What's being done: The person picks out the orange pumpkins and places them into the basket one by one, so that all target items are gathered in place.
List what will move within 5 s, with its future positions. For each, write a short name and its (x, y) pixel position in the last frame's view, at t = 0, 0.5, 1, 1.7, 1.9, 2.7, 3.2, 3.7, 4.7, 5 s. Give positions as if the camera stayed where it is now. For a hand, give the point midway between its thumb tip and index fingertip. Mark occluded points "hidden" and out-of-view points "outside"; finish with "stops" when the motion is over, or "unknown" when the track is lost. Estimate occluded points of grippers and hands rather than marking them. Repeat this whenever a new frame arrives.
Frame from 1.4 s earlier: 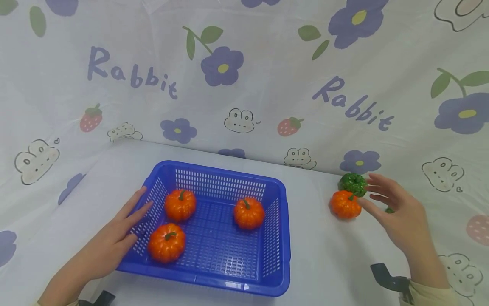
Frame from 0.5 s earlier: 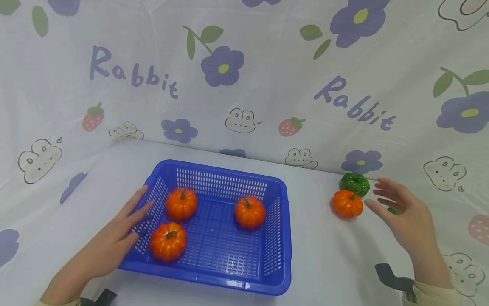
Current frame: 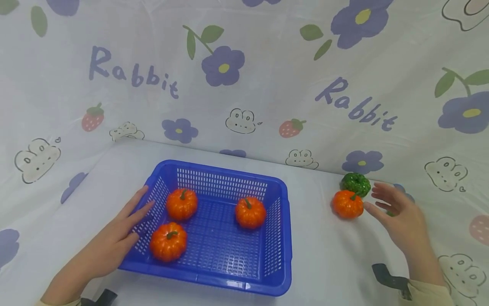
small orange pumpkin: (348, 205) (348, 205) (348, 205) (348, 205) (348, 205) (347, 204) (347, 203) (351, 202) (353, 194) (353, 193)
right hand: (362, 188) (358, 191) (356, 193) (352, 196) (351, 198) (350, 199) (348, 199) (352, 198) (355, 191) (356, 190)

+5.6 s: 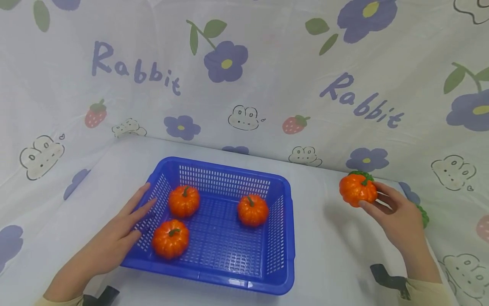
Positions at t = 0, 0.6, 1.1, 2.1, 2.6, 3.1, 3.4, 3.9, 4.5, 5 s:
small orange pumpkin: (358, 190) (356, 188) (349, 188) (333, 193) (317, 199) (299, 206) (285, 213) (270, 224) (251, 240) (246, 252)
right hand: (360, 187) (359, 184) (353, 186) (339, 192) (325, 196) (307, 201) (294, 207) (278, 217) (260, 230) (255, 244)

